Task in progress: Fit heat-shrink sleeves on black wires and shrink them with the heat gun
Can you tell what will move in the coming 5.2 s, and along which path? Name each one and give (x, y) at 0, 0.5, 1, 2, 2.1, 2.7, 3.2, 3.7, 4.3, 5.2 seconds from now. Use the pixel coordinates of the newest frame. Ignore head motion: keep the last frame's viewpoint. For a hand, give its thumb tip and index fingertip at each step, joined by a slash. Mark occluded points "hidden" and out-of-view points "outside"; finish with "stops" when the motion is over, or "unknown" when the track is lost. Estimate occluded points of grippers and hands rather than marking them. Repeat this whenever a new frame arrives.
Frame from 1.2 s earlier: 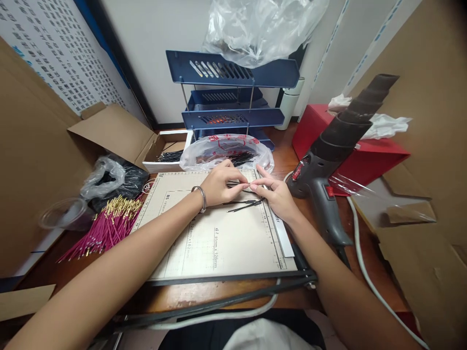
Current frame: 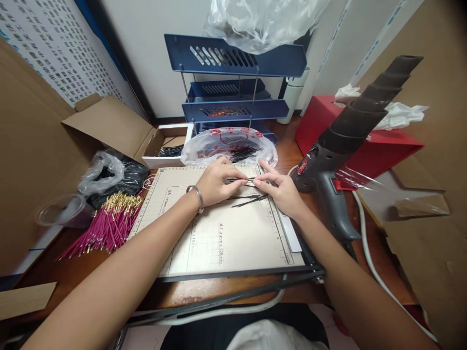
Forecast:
left hand: (247, 181)/(249, 182) (247, 180)/(248, 182) (247, 179)/(247, 181) (248, 181)/(252, 185) (248, 182)/(252, 184) (248, 184)/(252, 183) (250, 182)/(252, 188) (249, 183)/(250, 190) (249, 183)/(251, 183) (249, 182)/(245, 191)

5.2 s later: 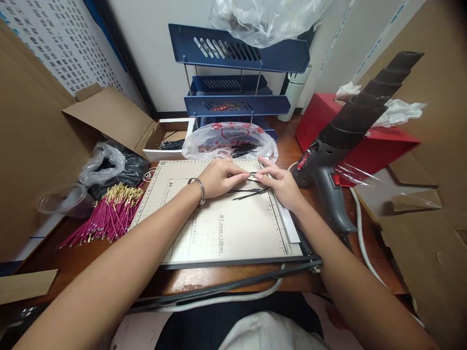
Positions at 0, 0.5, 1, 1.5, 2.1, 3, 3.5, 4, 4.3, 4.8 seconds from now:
left hand: (249, 175)/(245, 185) (248, 176)/(248, 180) (247, 177)/(248, 180) (248, 173)/(250, 175) (248, 173)/(250, 175) (245, 171)/(246, 174) (245, 171)/(247, 174) (247, 172)/(247, 173) (246, 168)/(244, 169) (244, 175)/(238, 179)
right hand: (253, 175)/(254, 176) (252, 174)/(253, 176) (252, 173)/(252, 174) (254, 176)/(252, 172) (254, 174)/(252, 174) (257, 174)/(253, 175) (257, 174)/(253, 174) (256, 174)/(254, 176) (257, 176)/(255, 180) (261, 185)/(259, 187)

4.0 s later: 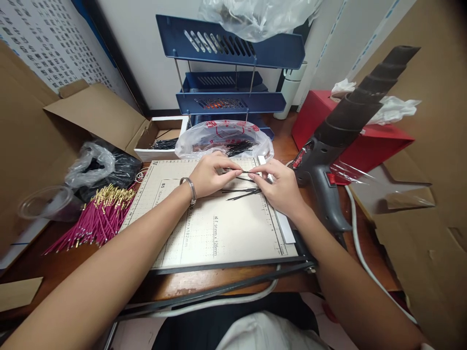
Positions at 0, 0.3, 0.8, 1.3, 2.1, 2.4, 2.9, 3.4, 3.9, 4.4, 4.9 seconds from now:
left hand: (241, 171)/(242, 173) (240, 168)/(239, 168) (238, 175)/(232, 179) (244, 189)/(236, 190) (244, 184)/(239, 186) (248, 194)/(238, 187) (244, 189)/(237, 190) (242, 173)/(241, 172) (247, 171)/(244, 171) stops
right hand: (251, 174)/(249, 176) (252, 176)/(250, 179) (256, 184)/(254, 187) (257, 189)/(257, 194) (257, 180)/(255, 181) (256, 177)/(253, 181) (258, 190)/(257, 193) (258, 172)/(257, 170) (255, 167)/(259, 152) stops

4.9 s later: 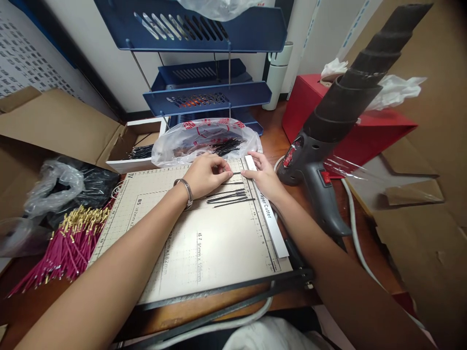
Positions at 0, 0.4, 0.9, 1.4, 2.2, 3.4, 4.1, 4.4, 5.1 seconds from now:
left hand: (233, 173)/(229, 175) (233, 172)/(229, 175) (236, 183)/(231, 183) (233, 177)/(228, 179) (234, 176)/(228, 178) (232, 177)/(226, 177) (230, 176)/(226, 178) (234, 183)/(229, 183) (234, 180)/(229, 183)

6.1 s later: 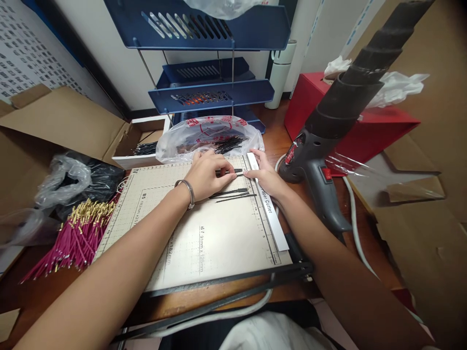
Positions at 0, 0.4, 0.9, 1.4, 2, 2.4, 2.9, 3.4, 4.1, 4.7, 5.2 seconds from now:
left hand: (236, 173)/(230, 177) (236, 173)/(230, 177) (237, 176)/(231, 177) (240, 191)/(232, 190) (237, 180)/(231, 181) (237, 184)/(232, 187) (238, 181)/(230, 183) (237, 178)/(230, 180) stops

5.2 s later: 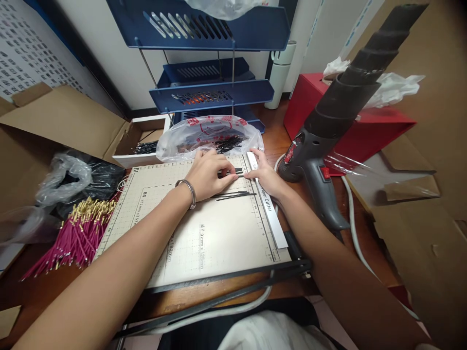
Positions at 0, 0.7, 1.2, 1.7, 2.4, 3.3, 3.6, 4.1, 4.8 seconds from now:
left hand: (238, 176)/(232, 177) (239, 175)/(232, 177) (238, 175)/(232, 177) (237, 174)/(231, 177) (240, 191)/(232, 187) (236, 180)/(231, 182) (237, 180)/(232, 182) (237, 179)/(232, 181) (241, 193)/(232, 190)

